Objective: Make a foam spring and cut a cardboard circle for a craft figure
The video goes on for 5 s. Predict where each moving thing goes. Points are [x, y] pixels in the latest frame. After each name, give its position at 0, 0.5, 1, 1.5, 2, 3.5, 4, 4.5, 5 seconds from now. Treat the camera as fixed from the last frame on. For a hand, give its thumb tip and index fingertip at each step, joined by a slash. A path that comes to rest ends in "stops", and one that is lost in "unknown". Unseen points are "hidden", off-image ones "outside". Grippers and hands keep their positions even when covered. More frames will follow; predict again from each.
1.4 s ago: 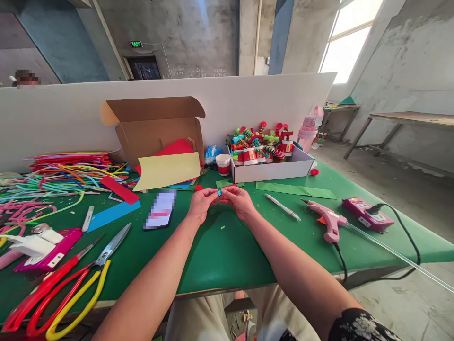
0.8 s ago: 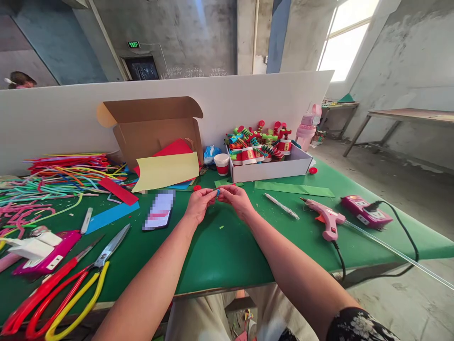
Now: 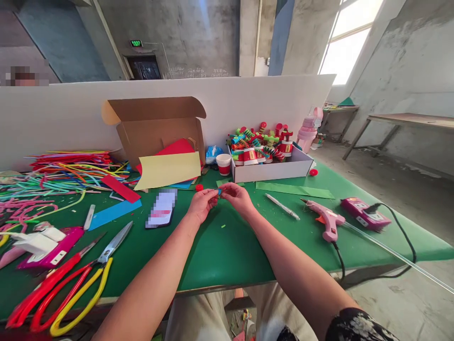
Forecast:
blue-green foam spring: [219, 192] [220, 188] [237, 216] [273, 327] [267, 321] [249, 325] [237, 306] [240, 303] [241, 305]
pink hot glue gun: [327, 219] [327, 219] [327, 219] [327, 219] [327, 219] [332, 223] [329, 268] [295, 315] [290, 310]
left hand: [220, 190]/[216, 192] [217, 183]/[218, 189] [238, 218]/[235, 207] [282, 333]/[265, 322] [275, 324]/[263, 319] [261, 332]/[246, 320] [250, 314]/[234, 303] [250, 311]/[234, 298] [253, 313]/[236, 299]
right hand: [220, 194]/[220, 189] [222, 191]/[223, 187] [238, 222]/[236, 212] [273, 335]/[268, 315] [275, 340]/[272, 317] [329, 228]/[337, 239] [343, 282]/[313, 276] outside/[293, 325] outside/[286, 321]

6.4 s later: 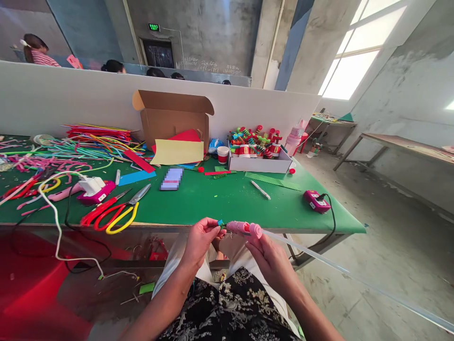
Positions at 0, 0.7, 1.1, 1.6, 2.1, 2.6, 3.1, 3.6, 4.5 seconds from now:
blue-green foam spring: [221, 224] [212, 206] [221, 177] [222, 172] [224, 174] stops
pink hot glue gun: [245, 229] [284, 197] stops
left hand: [227, 225]/[219, 224] [214, 210]/[209, 206] [222, 180]/[219, 176] [225, 173]/[221, 172] [227, 175]/[222, 175] [227, 175]/[224, 175] stops
right hand: [249, 243]/[243, 232] [276, 201]/[278, 205] [285, 194]/[286, 205] [229, 176]/[229, 169] [225, 175]/[224, 175] [225, 175]/[226, 177] [227, 174]/[227, 177] stops

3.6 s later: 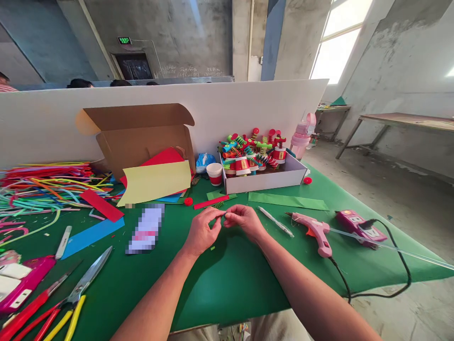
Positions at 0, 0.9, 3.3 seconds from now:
blue-green foam spring: [223, 216] [224, 213] [251, 339]
yellow and red handled scissors: [68, 305] [68, 305] outside
left hand: [223, 219]/[228, 215] [223, 214]/[223, 214] outside
right hand: [224, 213]/[226, 215] [224, 216]/[226, 212] outside/[252, 323]

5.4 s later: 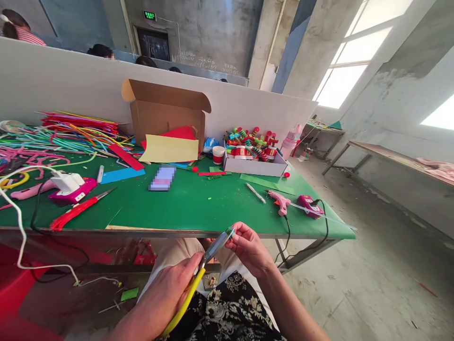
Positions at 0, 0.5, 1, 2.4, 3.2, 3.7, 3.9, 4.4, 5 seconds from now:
yellow and red handled scissors: [199, 274] [199, 274] hidden [200, 273] [202, 273] [201, 274] [201, 275] [156, 242] [112, 206]

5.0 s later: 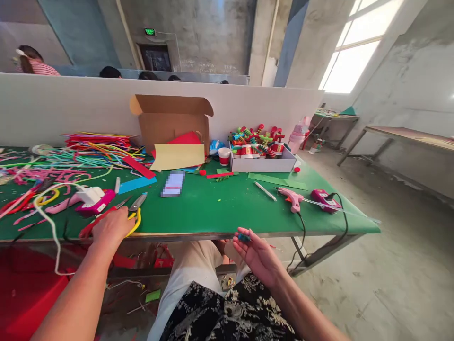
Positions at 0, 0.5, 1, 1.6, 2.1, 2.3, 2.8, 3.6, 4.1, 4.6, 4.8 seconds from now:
blue-green foam spring: [243, 238] [234, 245] [232, 261] [231, 253] [231, 260] [236, 259] [230, 258] [221, 210] [214, 170] [226, 179] [226, 180]
left hand: [132, 213]/[127, 217] [219, 252]/[227, 237] [228, 261]/[236, 257] [221, 258]/[226, 251] [228, 262]/[235, 256] [229, 267]/[234, 248] [227, 260]/[232, 254] [225, 209]/[228, 207] [216, 171]/[217, 171] [229, 179]/[230, 175] [221, 170]/[222, 173]
right hand: [248, 228]/[241, 229] [238, 246]/[233, 237] [239, 248]/[226, 248] [237, 260]/[236, 249] [239, 259]/[230, 250] [237, 261]/[232, 255] [234, 270]/[233, 249] [238, 214]/[234, 212] [235, 176]/[234, 175] [243, 175]/[239, 173] [242, 181]/[234, 177]

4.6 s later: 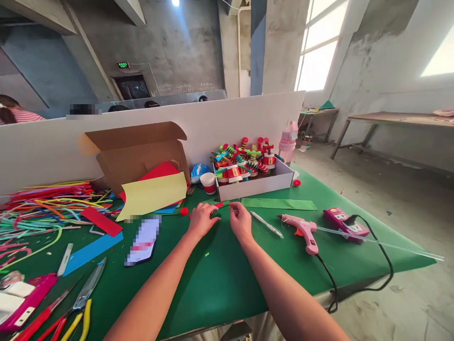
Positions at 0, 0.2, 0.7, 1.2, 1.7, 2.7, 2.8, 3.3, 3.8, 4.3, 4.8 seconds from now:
left hand: [217, 214]/[218, 209] [205, 206]/[206, 209] [210, 222]/[210, 221] [206, 224]/[204, 224] [208, 221]/[208, 220] [206, 220]/[207, 219] [206, 220]/[206, 219] [207, 210]/[205, 215] unknown
right hand: [233, 208]/[227, 205] [233, 215]/[223, 210] [226, 225]/[216, 213] [226, 225]/[216, 212] [223, 226]/[211, 218] [221, 227]/[211, 213] [221, 227]/[211, 213] [212, 219]/[209, 205] unknown

